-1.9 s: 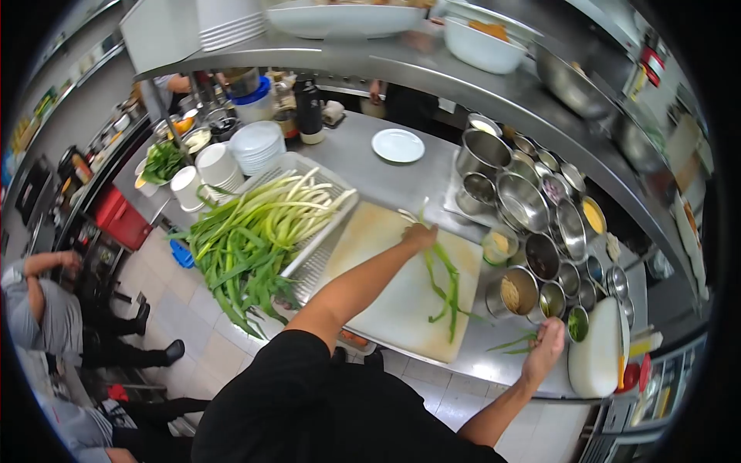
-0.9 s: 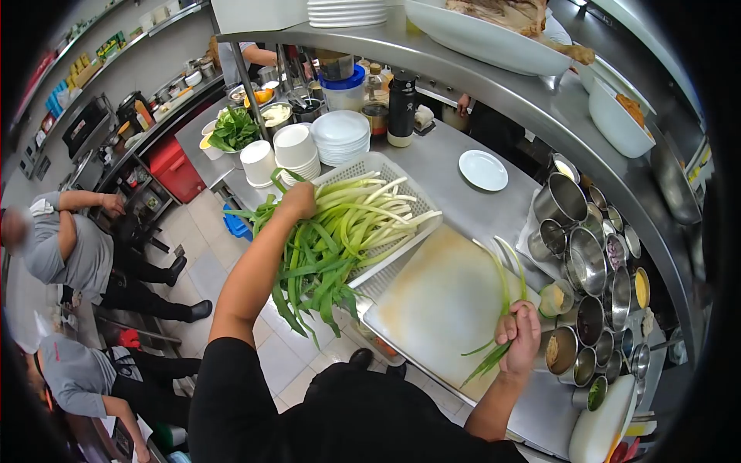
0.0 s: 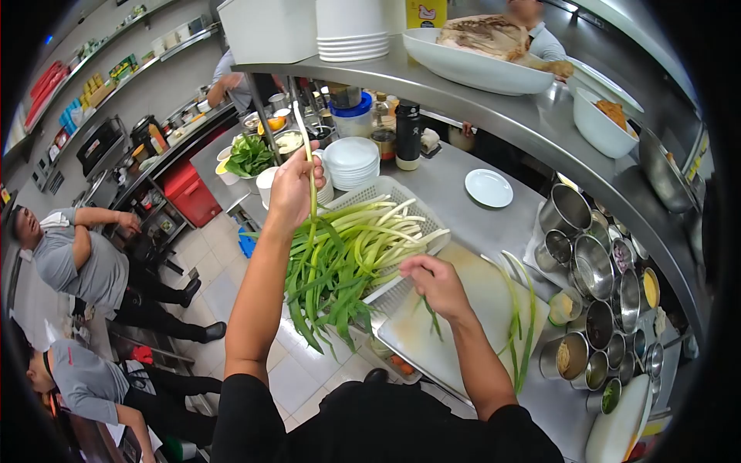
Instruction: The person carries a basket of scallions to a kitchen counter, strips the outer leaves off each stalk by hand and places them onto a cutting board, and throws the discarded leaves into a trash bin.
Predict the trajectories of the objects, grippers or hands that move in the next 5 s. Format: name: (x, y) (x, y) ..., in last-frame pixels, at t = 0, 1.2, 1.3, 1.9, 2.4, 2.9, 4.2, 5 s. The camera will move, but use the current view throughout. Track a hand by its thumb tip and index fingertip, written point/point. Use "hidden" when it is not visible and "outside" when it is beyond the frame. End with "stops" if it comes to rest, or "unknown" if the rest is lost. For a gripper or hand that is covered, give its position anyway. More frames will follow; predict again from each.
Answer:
pale trimmed scallion stalk: (311, 176) (366, 225) (367, 224) (390, 224) (376, 238) (376, 248) (345, 228) (483, 324)
handful of torn scallion leaves: (430, 309) (413, 307) (415, 308) (427, 311) (431, 314) (425, 311) (408, 307) (593, 398)
left hand: (309, 157)/(319, 145) (373, 205)/(380, 191) (371, 205)/(378, 192) (381, 263)/(387, 244) (381, 249)/(380, 256) (379, 244)/(377, 254) (348, 202)/(355, 219) (495, 314)/(478, 317)
right hand: (409, 269)/(403, 268) (364, 260)/(359, 259) (367, 260)/(362, 258) (385, 259)/(381, 261) (383, 267)/(377, 269) (381, 264)/(376, 273) (425, 253)/(417, 260) (649, 366)/(641, 373)

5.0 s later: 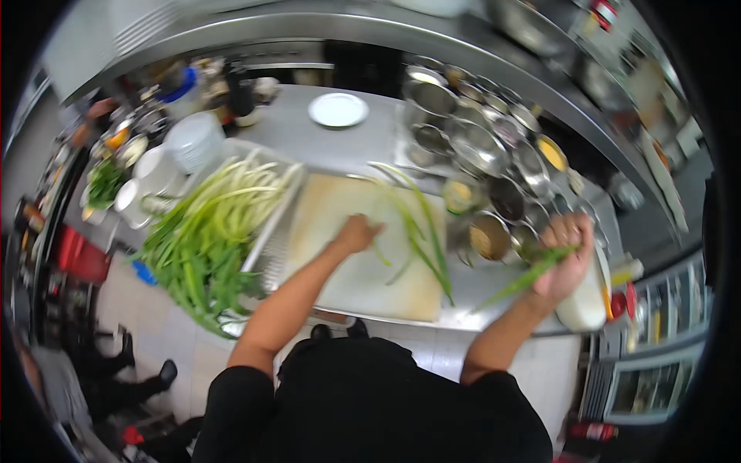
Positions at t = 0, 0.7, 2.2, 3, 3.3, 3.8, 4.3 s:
pale trimmed scallion stalk: (370, 241) hidden (370, 218) stops
small bunch of scallions: hidden (199, 213) (130, 205) (137, 220) (138, 215) (122, 224) (84, 209)
handful of torn scallion leaves: (533, 273) (357, 225) (236, 267) (269, 280) (282, 270) (268, 276) (270, 271)
left hand: (382, 226)/(366, 236) (209, 205)/(203, 202) (138, 166)/(135, 171) (130, 185)/(132, 190) (126, 188)/(122, 188) (95, 203)/(100, 206) (62, 176)/(69, 178)
right hand: (586, 221)/(581, 230) (366, 151)/(370, 158) (180, 251)/(177, 242) (200, 256)/(197, 249) (188, 259)/(193, 249) (198, 262)/(200, 259) (232, 239)/(230, 234)

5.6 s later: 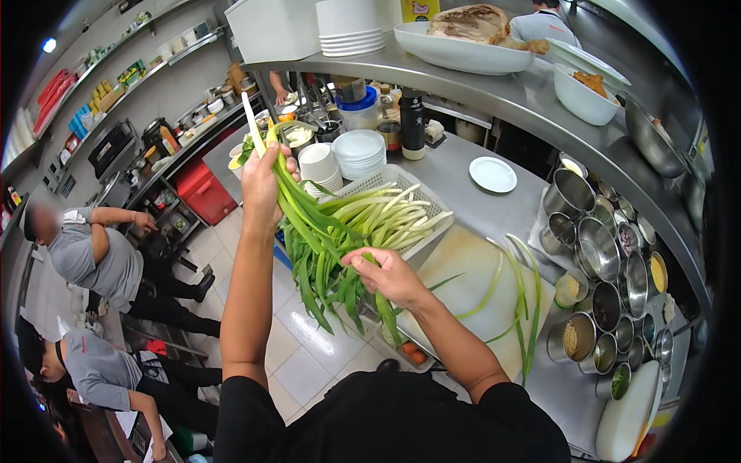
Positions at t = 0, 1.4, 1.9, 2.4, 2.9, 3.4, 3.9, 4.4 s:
small bunch of scallions: (285, 185) (260, 202) (273, 210) (296, 215) (513, 264) (510, 281) (501, 282) (501, 282)
handful of torn scallion leaves: (388, 307) (406, 295) (393, 291) (437, 304) (595, 385) (580, 388) (561, 371) (539, 366)
left hand: (274, 143)/(281, 148) (228, 162)/(237, 166) (239, 162)/(248, 162) (256, 179)/(263, 184) (489, 234)/(487, 238) (501, 267)/(495, 256) (347, 216)/(338, 210) (357, 227)/(345, 213)
right hand: (355, 261)/(346, 267) (405, 247)/(397, 250) (369, 261)/(369, 257) (452, 272)/(447, 277) (650, 370)/(635, 380) (638, 371)/(622, 381) (616, 347)/(601, 358) (584, 339)/(571, 351)

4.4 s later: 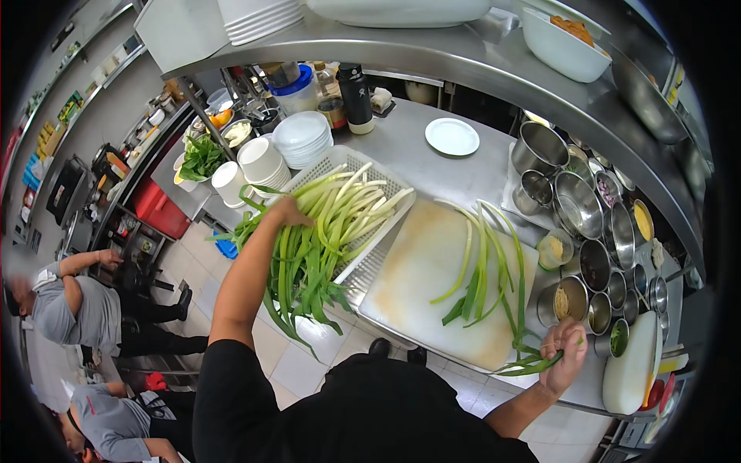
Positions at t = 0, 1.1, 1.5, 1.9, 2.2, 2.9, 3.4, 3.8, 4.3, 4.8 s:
bunch of thick leafy scallions: (292, 216) (251, 206) (240, 225) (183, 219) (171, 232) (192, 234) (179, 236) (200, 234) (196, 233) (182, 225)
handful of torn scallion leaves: (533, 362) (481, 350) (462, 348) (442, 337) (416, 325) (325, 320) (343, 330) (370, 328) (367, 327) (335, 322)
left hand: (311, 224)/(296, 210) (273, 184)/(271, 193) (274, 204)/(273, 208) (188, 183)/(199, 167) (153, 190)/(159, 181) (150, 168)/(157, 168) (127, 184)/(129, 180) (132, 180)/(141, 180) (132, 180)/(142, 182) (128, 197)/(135, 200)
right hand: (580, 330)/(567, 341) (500, 305)/(492, 323) (468, 306)/(459, 317) (439, 309)/(442, 297) (403, 283)/(404, 273) (260, 285)/(251, 283) (301, 317)/(303, 316) (334, 312)/(335, 313) (322, 311)/(320, 313) (320, 295)/(320, 298)

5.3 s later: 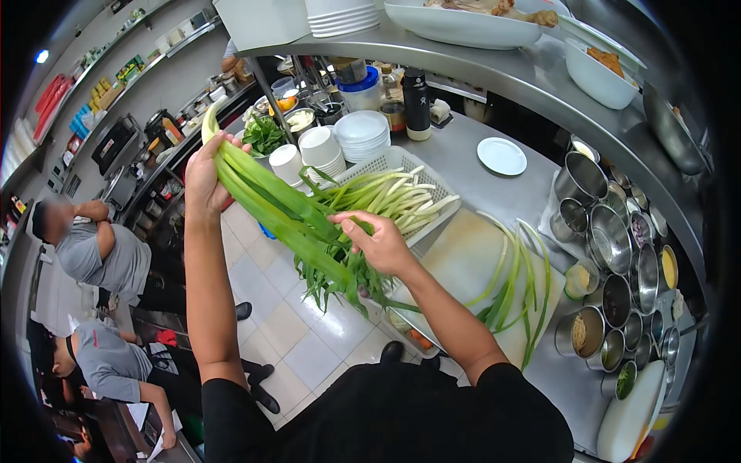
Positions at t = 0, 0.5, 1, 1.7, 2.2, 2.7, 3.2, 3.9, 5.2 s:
bunch of thick leafy scallions: (257, 191) (257, 190) (249, 195) (257, 199) (213, 208) (226, 219) (250, 222) (319, 159) (472, 171)
handful of torn scallion leaves: (376, 284) (381, 279) (395, 262) (388, 268) (426, 263) (411, 285) (448, 267) (518, 300) (475, 280)
left hand: (219, 131)/(229, 137) (222, 145)/(227, 150) (212, 144)/(219, 147) (225, 143)/(233, 141) (187, 149)/(208, 139) (177, 173)/(193, 163) (190, 210)/(201, 205) (287, 138)/(289, 138) (459, 143)/(455, 145)
right hand: (345, 224)/(339, 221) (344, 226)/(344, 234) (397, 208)/(395, 210) (372, 210)/(364, 212) (399, 220)/(390, 222) (361, 282)/(363, 282) (432, 229)/(429, 240) (548, 279)/(543, 278) (475, 262)/(482, 257)

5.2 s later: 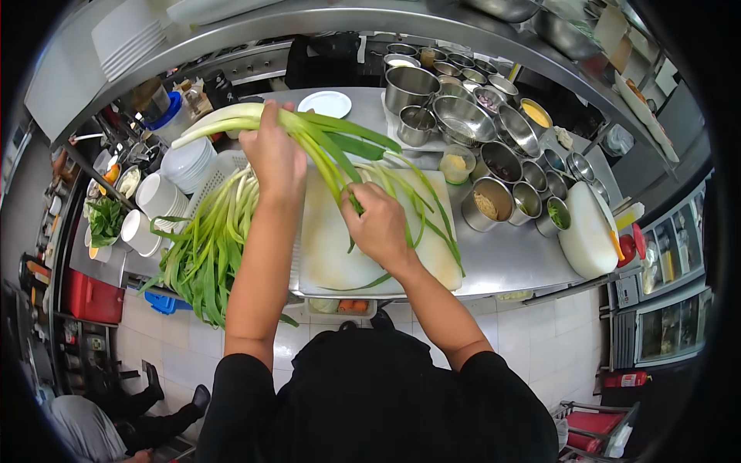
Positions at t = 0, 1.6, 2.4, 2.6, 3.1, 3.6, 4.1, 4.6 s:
bunch of thick leafy scallions: (301, 130) (385, 219) stops
handful of torn scallion leaves: (361, 226) (501, 403) (515, 431) stops
gray lined trash bin: hidden (532, 446) (532, 446) (532, 448) (527, 447) (524, 436) (518, 400) (497, 356)
left hand: (273, 102)/(270, 106) (444, 180)/(435, 170) (531, 404)/(528, 395) (524, 406)/(521, 398) (509, 407)/(506, 398) (477, 414)/(470, 404) (479, 409)/(473, 400) (424, 425)/(419, 417)
right hand: (348, 199)/(351, 192) (590, 414)/(586, 415) (561, 452)/(560, 454) outside (545, 423)/(546, 430) (530, 425)/(526, 426) (513, 389)/(513, 391) (484, 379)/(483, 377)

